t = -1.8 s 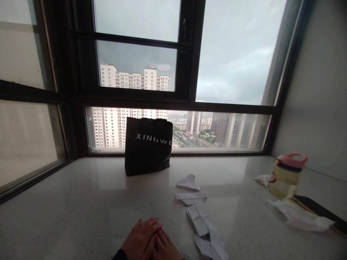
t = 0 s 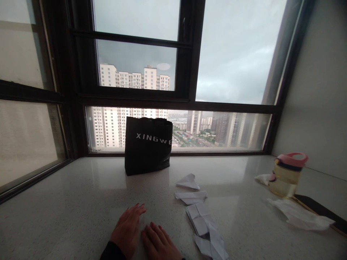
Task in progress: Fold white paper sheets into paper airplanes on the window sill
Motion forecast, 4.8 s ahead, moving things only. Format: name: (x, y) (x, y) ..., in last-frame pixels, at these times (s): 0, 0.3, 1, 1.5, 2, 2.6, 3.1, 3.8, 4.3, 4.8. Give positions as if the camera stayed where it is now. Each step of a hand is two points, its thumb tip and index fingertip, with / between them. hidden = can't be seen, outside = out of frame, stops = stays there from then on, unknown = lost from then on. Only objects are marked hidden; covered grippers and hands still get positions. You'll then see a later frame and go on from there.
left hand: (139, 223)/(147, 212) (139, 230)/(146, 214) (135, 234)/(148, 215) stops

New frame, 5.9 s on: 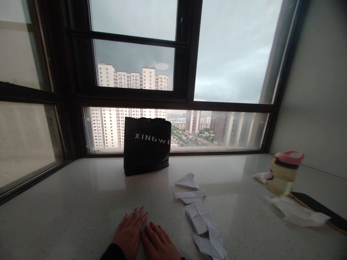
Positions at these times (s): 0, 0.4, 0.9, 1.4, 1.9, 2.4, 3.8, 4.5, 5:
triangular white paper airplane: (187, 182) (187, 182) (187, 182) (186, 182) (149, 196) (153, 192) stops
pile of folded white paper airplanes: (198, 218) (198, 218) (198, 218) (198, 218) (166, 230) (175, 221) (169, 227) (165, 223) (169, 218)
white paper airplane: (210, 246) (210, 246) (210, 246) (210, 246) (210, 246) (199, 252) (198, 255) outside (184, 258)
left hand: (136, 233)/(147, 216) (135, 233)/(147, 216) (135, 236)/(148, 217) (135, 237)/(149, 217) (140, 219)/(143, 208) (160, 244)/(156, 214) (146, 227)/(152, 212) (158, 202)/(153, 187) (138, 182)/(141, 182)
right hand: (145, 250)/(141, 236) (148, 249)/(141, 234) (143, 250)/(142, 234) (187, 182)/(186, 177) (164, 213)/(159, 197) (186, 248)/(180, 205) (182, 217)/(178, 202) (176, 254)/(173, 209) (184, 214)/(177, 205)

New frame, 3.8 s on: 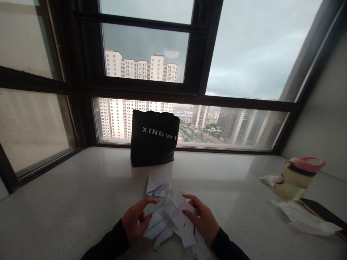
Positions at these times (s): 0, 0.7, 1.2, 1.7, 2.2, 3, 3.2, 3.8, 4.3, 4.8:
pile of folded white paper airplanes: (172, 219) (168, 214) (173, 210) (167, 217) (169, 214) (169, 211) (168, 208) (162, 223) (170, 216) (168, 218)
white paper airplane: (198, 246) (186, 250) (185, 247) hidden hidden hidden hidden hidden hidden hidden
left hand: (151, 216)/(157, 204) (162, 193)/(158, 180) (144, 175)/(147, 174) (158, 211)/(161, 208) (150, 210)/(158, 209) (152, 208)/(150, 194) (145, 198)/(141, 188) (148, 204)/(151, 197) (159, 221)/(155, 200) (154, 215)/(158, 201)
right hand: (185, 211)/(182, 197) (177, 242)/(176, 202) (188, 209)/(180, 199) (175, 222)/(177, 202) (181, 217)/(179, 204) (185, 213)/(182, 194) (189, 211)/(189, 190) (165, 256)/(155, 242) (182, 225)/(183, 200) (189, 218)/(179, 203)

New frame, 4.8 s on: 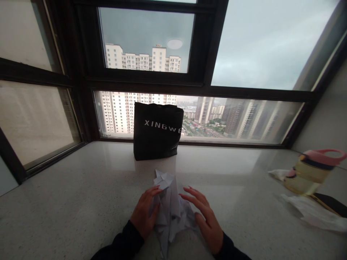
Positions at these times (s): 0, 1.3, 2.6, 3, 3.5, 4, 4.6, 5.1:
pile of folded white paper airplanes: (172, 210) (170, 208) (169, 212) (168, 222) (165, 221) (170, 215) (170, 214) (166, 211)
left hand: (157, 206)/(162, 193) (161, 214)/(162, 194) (155, 201)/(155, 188) (171, 232)/(175, 204) (149, 202)/(156, 185) (160, 212)/(162, 193) (154, 207)/(156, 191) (152, 201)/(156, 188)
right hand: (193, 211)/(183, 196) (181, 206)/(183, 187) (184, 208)/(181, 191) (187, 189)/(183, 181) (196, 183)/(188, 177) (177, 190)/(172, 180) (186, 193)/(179, 190) (179, 236)/(168, 202)

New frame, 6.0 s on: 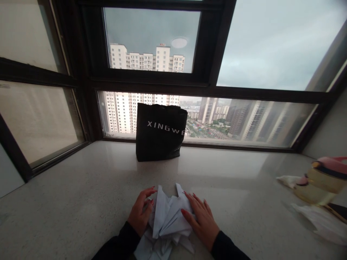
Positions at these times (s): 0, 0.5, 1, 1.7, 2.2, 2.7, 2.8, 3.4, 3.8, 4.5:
pile of folded white paper airplanes: (169, 218) (161, 223) (163, 220) (163, 218) (155, 215) (158, 218) (159, 217) (157, 220) (155, 226) (150, 213)
left hand: (151, 203)/(155, 194) (157, 207)/(156, 192) (151, 206)/(157, 195) (174, 235)/(174, 207) (175, 243)/(184, 223) (148, 199)/(146, 183) (153, 202)/(152, 183) (146, 197)/(143, 183) (149, 200)/(151, 183) (179, 245)/(188, 234)
right hand: (183, 212)/(184, 194) (173, 256)/(169, 207) (184, 213)/(180, 198) (189, 208)/(183, 202) (188, 212)/(181, 204) (175, 240)/(174, 206) (175, 240)/(172, 207) (183, 232)/(175, 205) (181, 234)/(167, 213) (184, 215)/(176, 204)

